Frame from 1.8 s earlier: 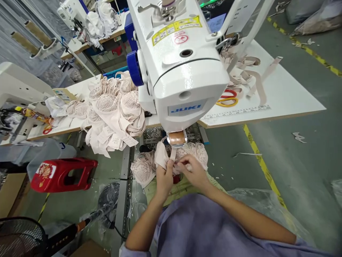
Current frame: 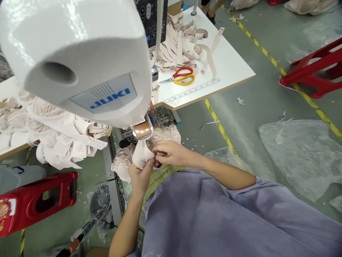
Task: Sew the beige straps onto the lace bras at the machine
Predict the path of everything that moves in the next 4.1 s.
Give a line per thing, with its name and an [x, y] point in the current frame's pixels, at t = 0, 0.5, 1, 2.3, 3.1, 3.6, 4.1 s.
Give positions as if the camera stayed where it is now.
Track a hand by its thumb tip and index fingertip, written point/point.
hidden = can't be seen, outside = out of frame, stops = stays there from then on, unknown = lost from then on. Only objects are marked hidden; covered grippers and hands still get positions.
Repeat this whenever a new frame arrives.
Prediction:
beige lace bra: [151, 148] [162, 137] [156, 144] [155, 142] [145, 139] [146, 136] [142, 138]
right hand: [159, 155]/[158, 157] [156, 152]/[157, 148] [167, 148]/[163, 147] [161, 149]/[161, 150] unknown

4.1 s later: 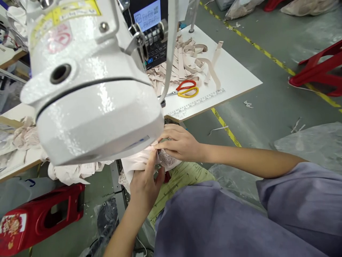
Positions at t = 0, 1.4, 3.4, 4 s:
beige lace bra: [150, 160] [162, 155] [165, 170] [168, 164]
left hand: [158, 166]/[153, 148] [156, 159]/[147, 144] [175, 189]/[179, 196] [164, 176]/[168, 182]
right hand: [163, 145]/[154, 150] [146, 128]/[137, 122] [171, 183]/[172, 184] [169, 174]/[166, 170]

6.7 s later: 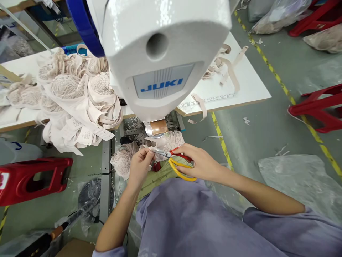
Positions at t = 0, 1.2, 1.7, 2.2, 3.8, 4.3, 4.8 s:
beige lace bra: [163, 144] hidden [178, 144] [170, 155] [162, 138] [162, 134] [162, 134]
red and yellow scissors: [176, 160] [198, 79] stops
right hand: [178, 166]/[172, 155] [183, 113]/[182, 101] [182, 128]/[185, 134] [177, 137]/[169, 140] unknown

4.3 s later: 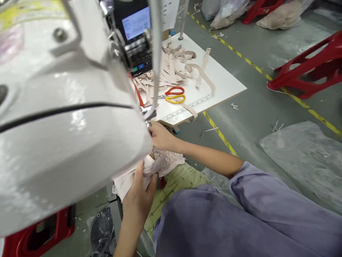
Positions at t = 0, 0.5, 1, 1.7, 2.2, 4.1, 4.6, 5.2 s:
beige lace bra: [152, 164] [150, 165] [145, 164] [160, 171] [178, 168] [165, 154] stops
beige lace bra: hidden hidden hidden hidden hidden [128, 193] [151, 228] [166, 247]
left hand: [152, 175]/[138, 157] [154, 176]/[131, 159] [158, 175]/[135, 156] [189, 195]/[165, 170] [189, 197]/[184, 171] unknown
right hand: [139, 135]/[140, 136] [154, 138]/[156, 138] [158, 157]/[164, 153] [170, 163]/[167, 163] [195, 185]/[197, 188] [141, 207]/[138, 199] [152, 242]/[158, 232] [159, 201]/[160, 197]

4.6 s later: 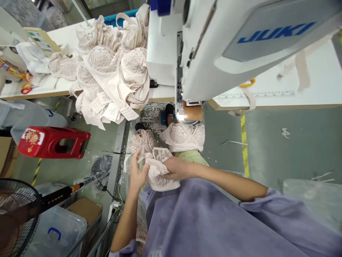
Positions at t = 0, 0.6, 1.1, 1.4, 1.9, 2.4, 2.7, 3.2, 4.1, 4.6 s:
beige lace bra: [159, 170] [175, 182] [226, 170] [219, 169] [211, 160] [200, 165] [201, 161] [205, 148] [200, 131] [200, 130]
beige strap: [302, 70] [302, 70] [302, 70] [310, 52] [245, 126] [195, 137] [202, 128] [194, 132] hidden hidden
left hand: [149, 163]/[149, 163] [156, 178]/[151, 177] [214, 148]/[207, 151] [215, 144]/[204, 153] [209, 135]/[200, 140] [203, 141]/[195, 150] [200, 140]/[189, 151] [198, 142]/[194, 147] [191, 117]/[195, 112] [194, 113]/[199, 112]
right hand: [158, 177]/[163, 176] [177, 155]/[175, 156] [239, 143]/[226, 146] [333, 56]/outside [251, 124]/[243, 125] [215, 136]/[204, 140] [218, 125]/[212, 130] [208, 134]/[200, 138] [203, 84]/[203, 84] [202, 87]/[200, 87]

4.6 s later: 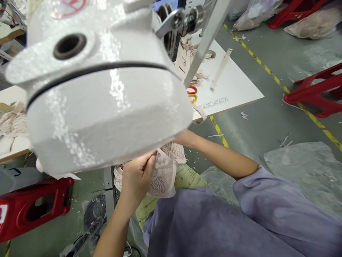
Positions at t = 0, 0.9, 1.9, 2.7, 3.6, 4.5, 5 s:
beige lace bra: [162, 173] [163, 169] [163, 160] [159, 158] [164, 154] [169, 153] [161, 156]
left hand: [152, 158]/[157, 152] [152, 153]/[156, 153] [144, 158]/[146, 154] [142, 160]/[134, 150] [165, 161]/[158, 144] [166, 159]/[160, 142] [146, 155]/[136, 146]
right hand: [151, 130]/[149, 131] [150, 128]/[155, 129] [147, 127]/[146, 126] [150, 128]/[150, 125] [151, 126]/[151, 125] [151, 125]/[150, 123] [160, 131]/[161, 130]

